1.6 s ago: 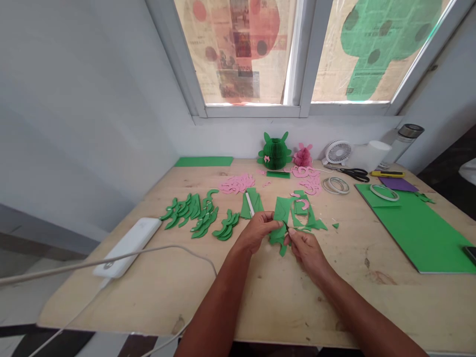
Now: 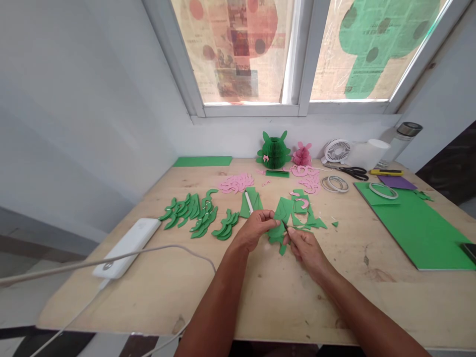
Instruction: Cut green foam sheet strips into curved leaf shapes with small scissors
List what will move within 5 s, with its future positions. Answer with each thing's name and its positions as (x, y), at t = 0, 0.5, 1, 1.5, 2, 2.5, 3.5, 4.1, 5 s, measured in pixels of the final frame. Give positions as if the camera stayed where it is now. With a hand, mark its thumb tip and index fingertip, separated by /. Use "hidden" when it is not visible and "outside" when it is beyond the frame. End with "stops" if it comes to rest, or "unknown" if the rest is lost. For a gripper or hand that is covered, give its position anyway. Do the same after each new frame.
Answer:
small dark scissors: (287, 230) (287, 230) (288, 231) (292, 231) (297, 231) (299, 231) (303, 239) (298, 229) (302, 242)
left hand: (281, 223)/(277, 226) (282, 225)/(276, 227) (283, 224)/(275, 227) (281, 216)/(275, 221) (287, 218)/(286, 219) (289, 219)/(284, 222) (293, 225)/(291, 228) (286, 217)/(282, 223) (288, 221)/(287, 228)
right hand: (289, 227)/(285, 245) (288, 228)/(285, 246) (289, 228)/(286, 245) (293, 225)/(287, 242) (298, 223)/(296, 241) (298, 221)/(301, 242) (300, 220)/(301, 240) (298, 220)/(292, 236) (296, 224)/(293, 242)

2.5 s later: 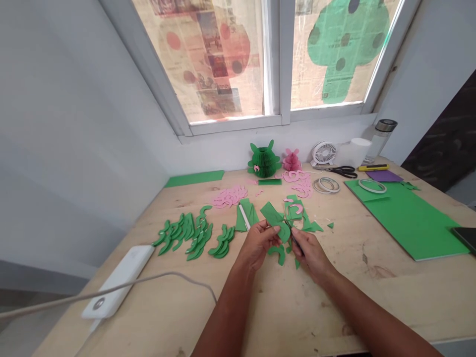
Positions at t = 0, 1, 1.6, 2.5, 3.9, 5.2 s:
green foam strip: (277, 220) (281, 225) (273, 220) (274, 222) (280, 226) (284, 226)
small dark scissors: (294, 238) (299, 245) (293, 235) (298, 248) stops
left hand: (282, 227)/(278, 230) (287, 233)/(286, 236) (279, 225)/(276, 232) (281, 229)/(281, 237) (278, 223)/(281, 239) (285, 229)/(288, 240)
right hand: (292, 228)/(297, 249) (293, 226)/(298, 246) (292, 227)/(288, 243) (290, 231)/(289, 250) (290, 230)/(291, 250) (290, 231)/(294, 246)

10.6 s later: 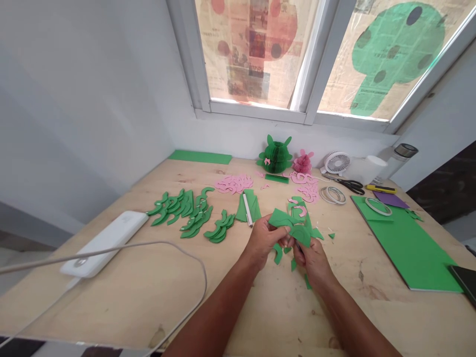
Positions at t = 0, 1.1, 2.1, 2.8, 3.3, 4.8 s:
small dark scissors: (299, 247) (297, 251) hidden hidden (296, 235) (295, 236)
right hand: (294, 235)/(292, 250) (293, 235)/(301, 260) (293, 237)/(290, 252) (292, 237)/(295, 257) (292, 235)/(291, 253) (295, 233)/(296, 254)

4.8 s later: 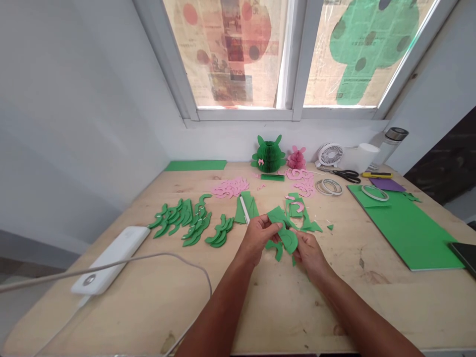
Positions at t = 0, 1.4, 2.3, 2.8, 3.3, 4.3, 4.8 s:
right hand: (290, 229)/(294, 249) (290, 229)/(296, 247) (288, 230)/(295, 251) (287, 230)/(294, 251) (287, 230)/(284, 248) stops

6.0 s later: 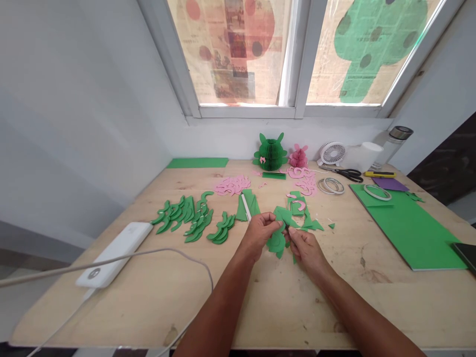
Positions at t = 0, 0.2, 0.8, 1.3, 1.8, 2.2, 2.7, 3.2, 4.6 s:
green foam strip: (280, 228) (280, 228) (280, 228) (280, 229) (280, 228) (280, 229) (281, 228) (281, 229) (290, 232)
small dark scissors: (287, 231) (287, 231) (287, 231) (288, 232) (289, 233) (289, 234) (288, 231) (288, 231) (296, 228)

